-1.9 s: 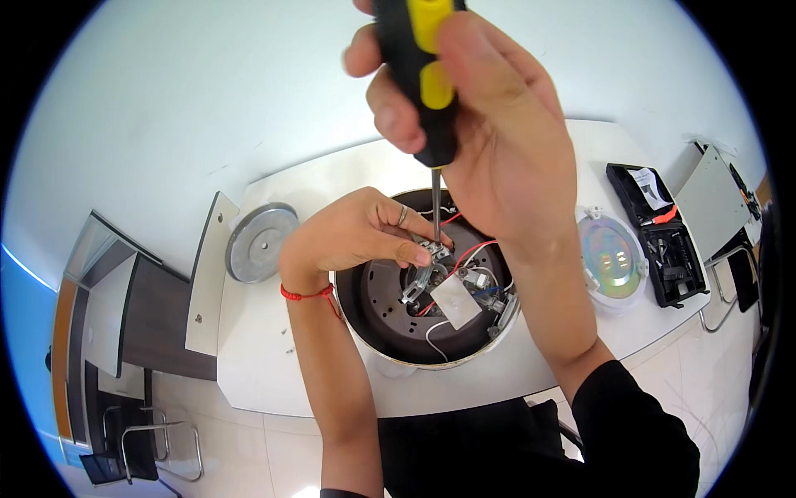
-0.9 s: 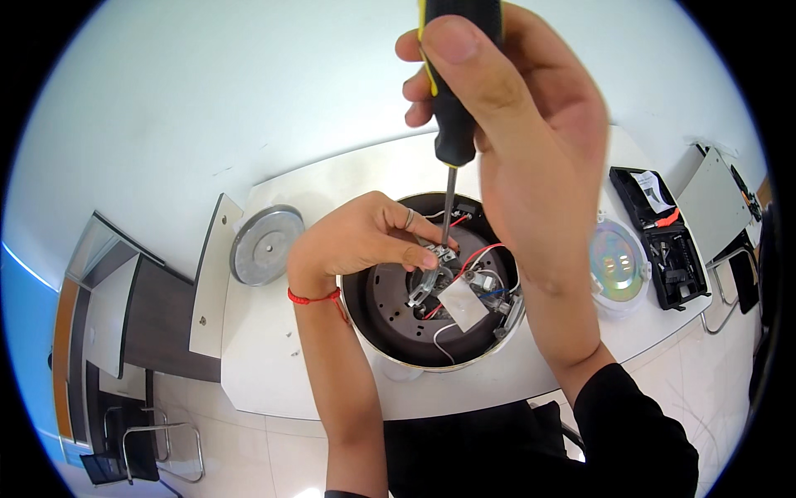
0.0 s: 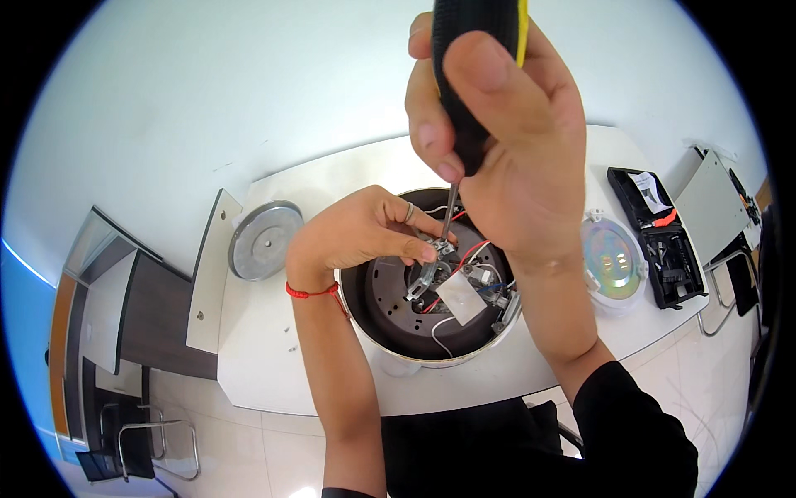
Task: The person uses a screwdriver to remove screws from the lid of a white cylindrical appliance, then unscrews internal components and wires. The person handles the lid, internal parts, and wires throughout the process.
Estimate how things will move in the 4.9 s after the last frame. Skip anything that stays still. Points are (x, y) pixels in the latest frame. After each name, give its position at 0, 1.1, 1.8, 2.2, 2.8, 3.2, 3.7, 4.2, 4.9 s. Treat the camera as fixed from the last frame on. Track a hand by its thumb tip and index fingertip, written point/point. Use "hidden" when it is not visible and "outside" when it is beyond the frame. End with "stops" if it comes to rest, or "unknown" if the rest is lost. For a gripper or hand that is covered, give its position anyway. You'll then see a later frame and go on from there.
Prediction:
black and yellow screwdriver: (473, 115) (428, 107) (463, 103) (469, 101) (458, 102) (455, 102) (467, 105) (469, 98) (445, 105)
right hand: (477, 12)/outside (487, 9)/(384, 32) outside/(410, 10) (497, 27)/(410, 49) (509, 15)/(410, 27) (514, 14)/(408, 19) (537, 6)/(433, 18) (503, 11)/(412, 20) outside

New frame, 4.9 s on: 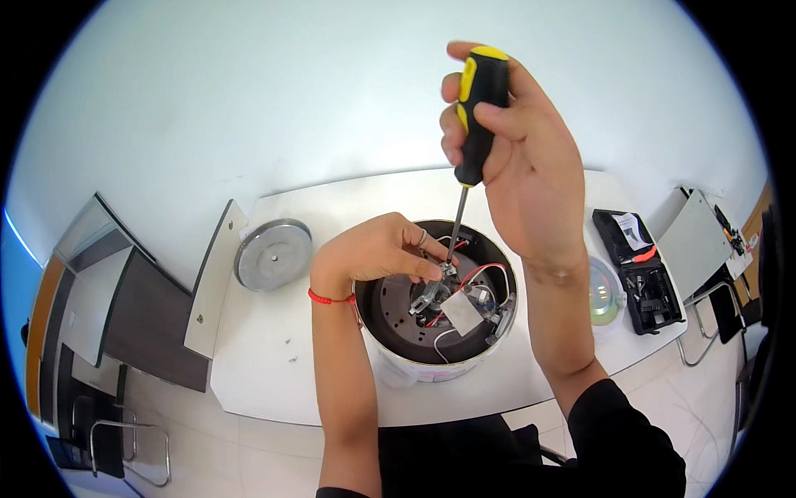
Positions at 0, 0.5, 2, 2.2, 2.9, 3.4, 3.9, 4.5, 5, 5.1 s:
left hand: (441, 277)/(443, 263) (446, 275)/(447, 264) (445, 269)/(452, 254) (444, 264)/(453, 249) (446, 264)/(440, 249) (445, 260)/(436, 247) (443, 261)/(441, 252) (442, 262)/(442, 252) (448, 259)/(445, 248) (450, 259)/(446, 248)
right hand: (511, 65)/(456, 53) (479, 23)/(465, 58) (467, 33)/(443, 54) (503, 43)/(453, 47) (491, 90)/(477, 61) (499, 85)/(483, 51) (485, 77)/(475, 56) (484, 92)/(467, 51) (508, 85)/(467, 58) (514, 86)/(470, 60)

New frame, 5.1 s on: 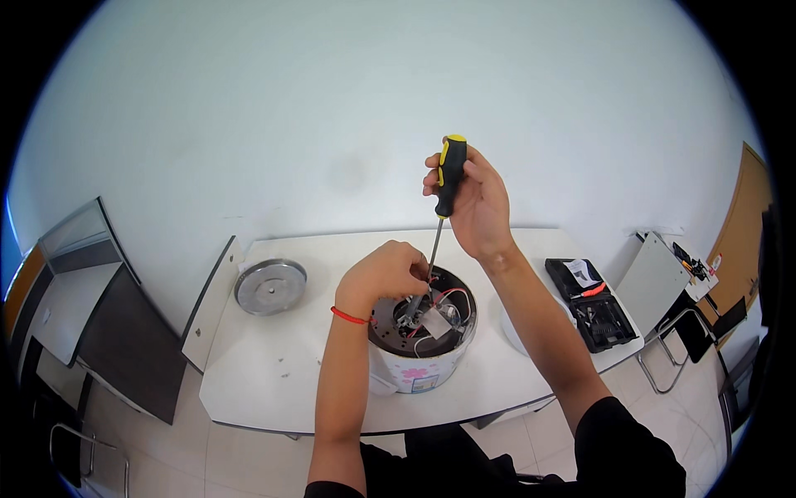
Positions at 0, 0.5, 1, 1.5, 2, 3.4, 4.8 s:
black and yellow screwdriver: (444, 205) (457, 205) (544, 195) (530, 231) (513, 220) (461, 215) (452, 208)
left hand: (424, 287)/(420, 282) (421, 283)/(418, 274) (349, 267)/(347, 268) (320, 315)/(317, 313) (316, 314)/(312, 313) (408, 296)/(415, 287) (418, 310)/(417, 297)
right hand: (470, 162)/(444, 144) (484, 155)/(458, 141) (616, 175)/(601, 151) (590, 206)/(563, 164) (564, 177)/(533, 145) (490, 164)/(471, 144) (453, 181)/(452, 153)

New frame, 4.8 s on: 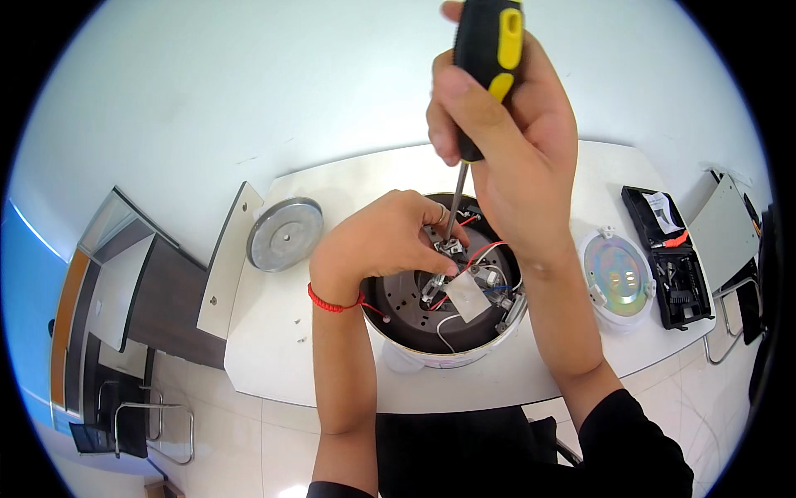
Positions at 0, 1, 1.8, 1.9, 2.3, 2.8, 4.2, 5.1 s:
black and yellow screwdriver: (475, 120) (457, 127) (462, 126) (466, 124) (468, 120) (472, 124) (485, 125) (493, 134)
left hand: (447, 272)/(449, 248) (447, 269)/(439, 247) (425, 275)/(412, 265) (427, 275)/(416, 267) (434, 272)/(424, 268) (432, 272)/(426, 267) (432, 270)/(420, 268) (432, 265)/(430, 256)
right hand: (463, 64)/(464, 22) (449, 50)/(467, 33) (478, 77)/(474, 40) (479, 76)/(475, 37) (523, 41)/(454, 12) (534, 43)/(439, 30) (558, 39)/(485, 10) (561, 52)/(498, 9)

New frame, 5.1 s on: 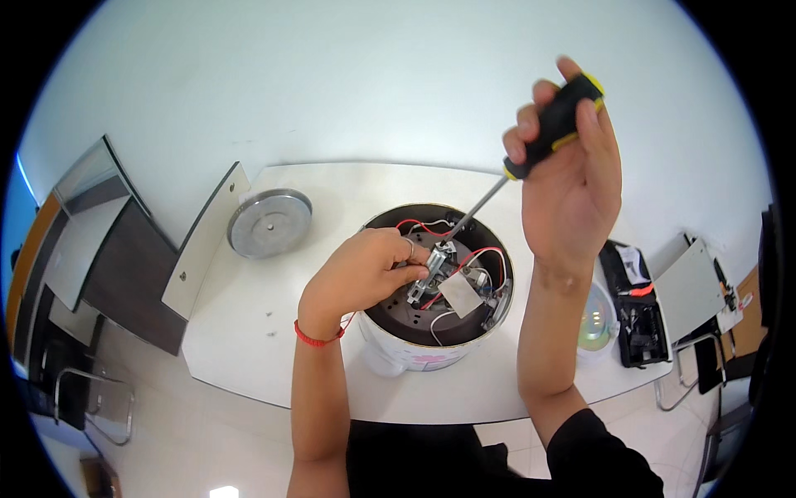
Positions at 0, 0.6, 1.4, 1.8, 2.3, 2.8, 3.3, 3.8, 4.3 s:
black and yellow screwdriver: (525, 159) (503, 140) (502, 136) (502, 132) (494, 130) (501, 143) (498, 142) (496, 134) (503, 136)
metal switch lever bracket: (430, 270) (443, 263) stops
right hand: (598, 108)/(557, 62) (536, 44)/(520, 62) (509, 38)/(518, 59) (507, 31)/(511, 50) (516, 18)/(505, 50) (552, 28)/(522, 48) (534, 26)/(503, 51) (539, 46)/(489, 54) (555, 60)/(493, 58)

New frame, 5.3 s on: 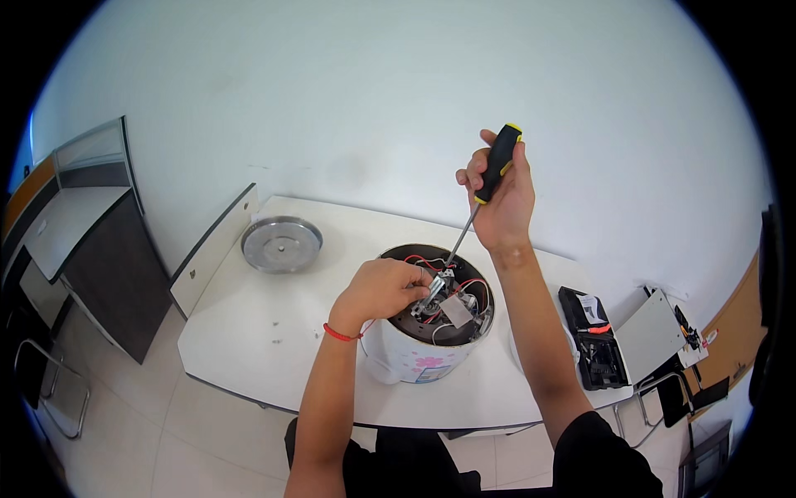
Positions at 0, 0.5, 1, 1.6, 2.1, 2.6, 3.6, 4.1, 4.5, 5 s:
black and yellow screwdriver: (485, 192) (487, 194) (496, 201) (507, 204) (509, 205) (500, 207) (493, 206) (487, 204) (486, 203) (504, 200)
left hand: (423, 292)/(425, 289) (422, 295)/(421, 290) (420, 296)/(420, 290) (418, 291)/(420, 287) (421, 289)/(415, 287) (426, 293)/(414, 285) (432, 283)/(426, 273) stops
right hand: (519, 143)/(488, 145) (525, 149)/(489, 148) (537, 159)/(500, 150) (551, 170)/(517, 159) (552, 172)/(518, 160) (547, 164)/(519, 161) (534, 158)/(513, 145) (521, 153)/(505, 148) (524, 152)/(492, 149) (545, 159)/(512, 153)

